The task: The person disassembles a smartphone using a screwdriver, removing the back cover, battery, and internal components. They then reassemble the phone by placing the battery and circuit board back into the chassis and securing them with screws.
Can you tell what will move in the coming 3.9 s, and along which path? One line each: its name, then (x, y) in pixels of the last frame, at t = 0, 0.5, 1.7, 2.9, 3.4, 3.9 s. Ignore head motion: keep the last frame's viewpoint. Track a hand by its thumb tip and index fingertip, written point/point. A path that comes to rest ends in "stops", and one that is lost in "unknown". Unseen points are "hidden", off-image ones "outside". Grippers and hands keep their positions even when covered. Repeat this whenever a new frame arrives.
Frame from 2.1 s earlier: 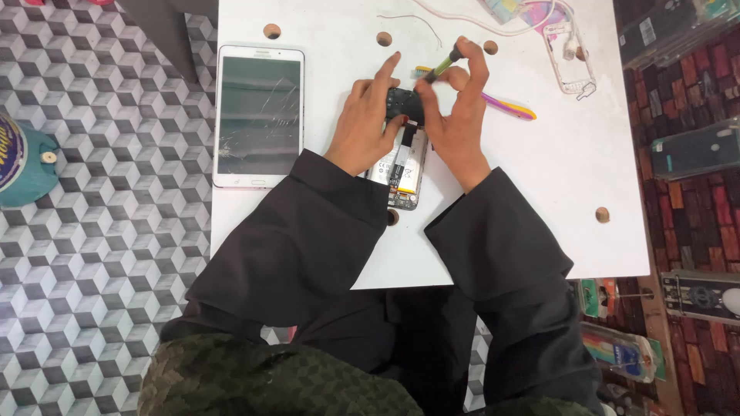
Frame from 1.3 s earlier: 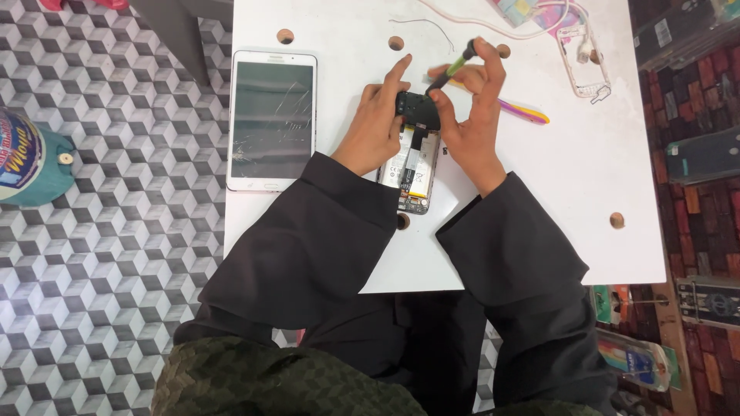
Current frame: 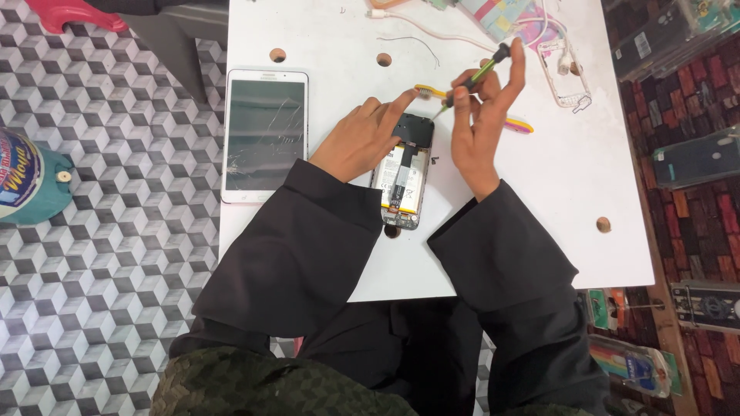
black and green screwdriver: (473, 80) (486, 75) (431, 117) (421, 147) stops
left hand: (396, 143)/(411, 88) (397, 142)/(403, 120) (396, 139)/(400, 96) (388, 134)/(399, 113) (391, 138)/(398, 114) (391, 137)/(396, 121)
right hand: (460, 88)/(516, 54) (486, 96)/(490, 54) (415, 149)/(416, 102) (423, 157)/(419, 87) (422, 158)/(417, 90) (421, 156)/(421, 83)

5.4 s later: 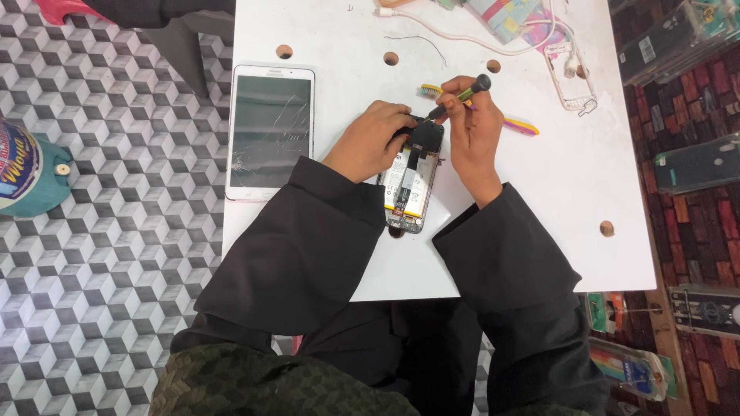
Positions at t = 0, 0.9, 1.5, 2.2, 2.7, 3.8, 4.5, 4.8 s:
black and green screwdriver: (457, 99) (451, 99) (441, 86) (435, 96) (437, 97) (448, 93) (445, 118) (443, 113)
left hand: (402, 140)/(411, 125) (404, 136)/(413, 122) (399, 137)/(410, 127) (390, 105)/(384, 77) (390, 110)/(400, 95) (408, 143)/(418, 109) (399, 141)/(418, 105) (397, 138)/(420, 109)
right hand: (449, 94)/(447, 87) (441, 92)/(441, 88) (422, 100)/(458, 51) (428, 113)/(444, 71) (427, 115)/(444, 74) (445, 101)/(470, 75) (428, 154)/(429, 92) (428, 156)/(426, 84)

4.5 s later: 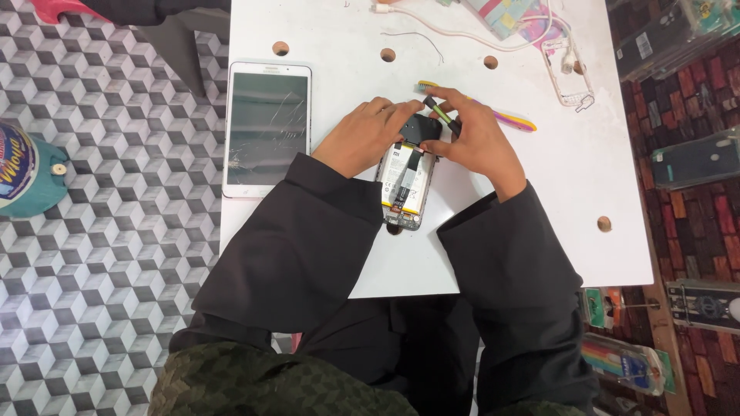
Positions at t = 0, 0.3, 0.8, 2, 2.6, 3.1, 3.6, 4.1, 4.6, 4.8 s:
black and green screwdriver: (443, 114) (440, 109) (436, 115) (432, 106) (429, 106) (443, 100) (482, 92) (450, 105) (436, 111) (437, 109)
black plastic phone cover plate: (422, 129) (426, 131) (421, 125) (417, 122) (415, 120) (420, 105) (460, 108) hidden hidden hidden
yellow and purple toothbrush: (497, 114) (497, 114) (497, 114) (497, 114) (497, 114) (497, 114) (444, 89) (484, 94) stops
left hand: (397, 139)/(416, 101) (395, 135)/(418, 105) (397, 129)/(416, 95) (398, 126)/(396, 78) (396, 123)/(397, 86) (388, 136)/(390, 134) stops
right hand: (426, 151)/(427, 89) (426, 153)/(424, 80) (425, 145)/(425, 74) (423, 129)/(423, 72) (419, 127)/(425, 74) (428, 110)/(440, 71) (483, 97)/(477, 94) (452, 96)/(437, 105) (427, 106)/(420, 114) (431, 104)/(421, 113)

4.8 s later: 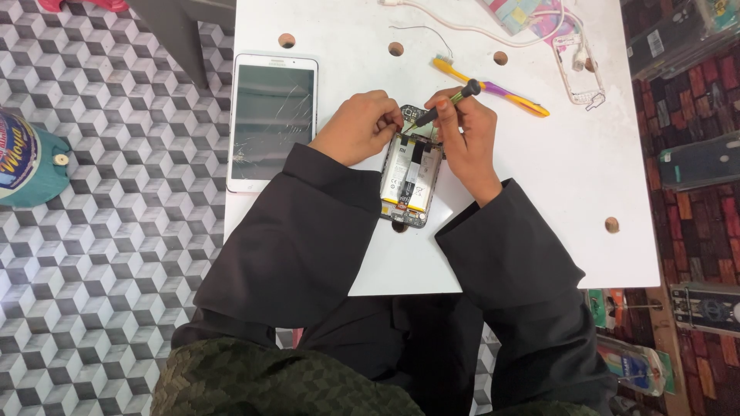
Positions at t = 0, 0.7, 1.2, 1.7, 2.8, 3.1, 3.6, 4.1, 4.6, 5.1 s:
black and green screwdriver: (446, 104) (454, 99) (454, 100) (464, 95) (470, 93) (471, 93) (470, 93) (458, 98) (475, 90) (480, 88)
left hand: (393, 128)/(398, 126) (391, 131)/(401, 130) (399, 140)/(398, 133) (369, 103)/(372, 103) (368, 104)/(374, 101) (360, 98)/(371, 99) (411, 172)/(416, 138) (387, 210)/(420, 139) (389, 209)/(417, 139) (391, 208)/(415, 136)
right hand: (441, 99)/(429, 107) (452, 92)/(436, 102) (454, 93)/(437, 101) (466, 86)/(448, 95) (474, 82)/(454, 100) (477, 80)/(457, 100) (478, 79)/(458, 106) (459, 84)/(445, 115) (478, 73)/(464, 103) (484, 71)/(465, 106)

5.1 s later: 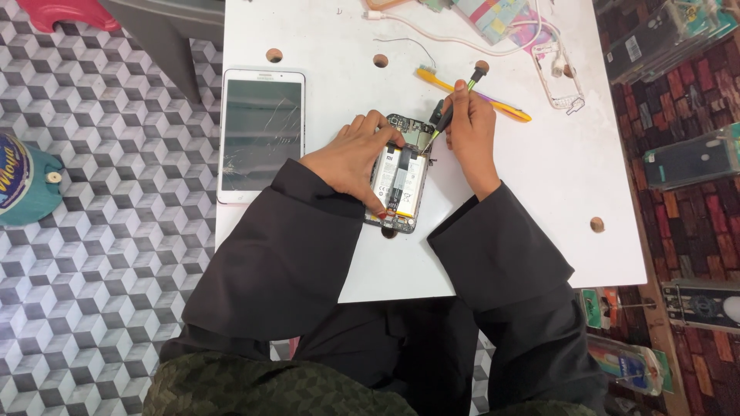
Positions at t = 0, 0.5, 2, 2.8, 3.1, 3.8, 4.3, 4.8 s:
black and green screwdriver: (459, 98) (467, 98) (441, 100) (408, 130) (407, 130) (406, 127) (406, 129) (418, 122)
white phone battery with yellow edges: (400, 181) (399, 181) (317, 84) (328, 80) stops
left hand: (379, 217)/(399, 146) (395, 197)/(401, 144) (294, 76)/(274, 34) (340, 114)/(314, 49) (332, 109)/(323, 55) (377, 127)/(387, 118) (381, 131)/(387, 122) (388, 127)/(391, 124)
right hand: (461, 82)/(446, 116) (479, 75)/(457, 112) (420, 105)/(431, 118) (408, 139)/(394, 117) (409, 137)/(392, 117) (414, 136)/(398, 115) (420, 135)/(400, 119) (435, 122)/(415, 107)

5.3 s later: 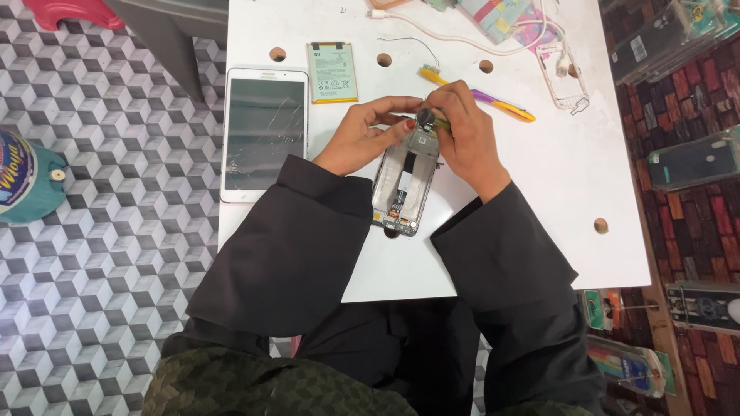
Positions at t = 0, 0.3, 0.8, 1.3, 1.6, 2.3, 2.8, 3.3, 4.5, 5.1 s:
black and green screwdriver: (437, 121) (434, 117) (485, 120) (471, 124) (466, 125) (457, 131) (457, 134) (456, 135) (447, 143) (460, 131)
phone circuit board: (416, 125) (411, 125) (392, 126) (394, 142) (391, 143) (388, 129) (395, 124) (394, 124) (391, 124) (401, 122)
left hand: (414, 126)/(422, 103) (403, 120)/(416, 108) (397, 117)/(404, 103) (398, 140)/(405, 106) (397, 149)/(408, 107) (385, 128)/(395, 98) (398, 134)/(406, 96) (399, 134)/(408, 95) (398, 131)/(390, 80) (402, 125)/(399, 83)
right hand: (441, 121)/(432, 100) (430, 118)/(432, 96) (487, 94)/(439, 105) (459, 98)/(426, 105) (452, 100)/(421, 110) (414, 120)/(419, 125) (411, 128)/(412, 126) (410, 130)/(413, 130) (402, 141)/(404, 139) (414, 118)/(410, 134)

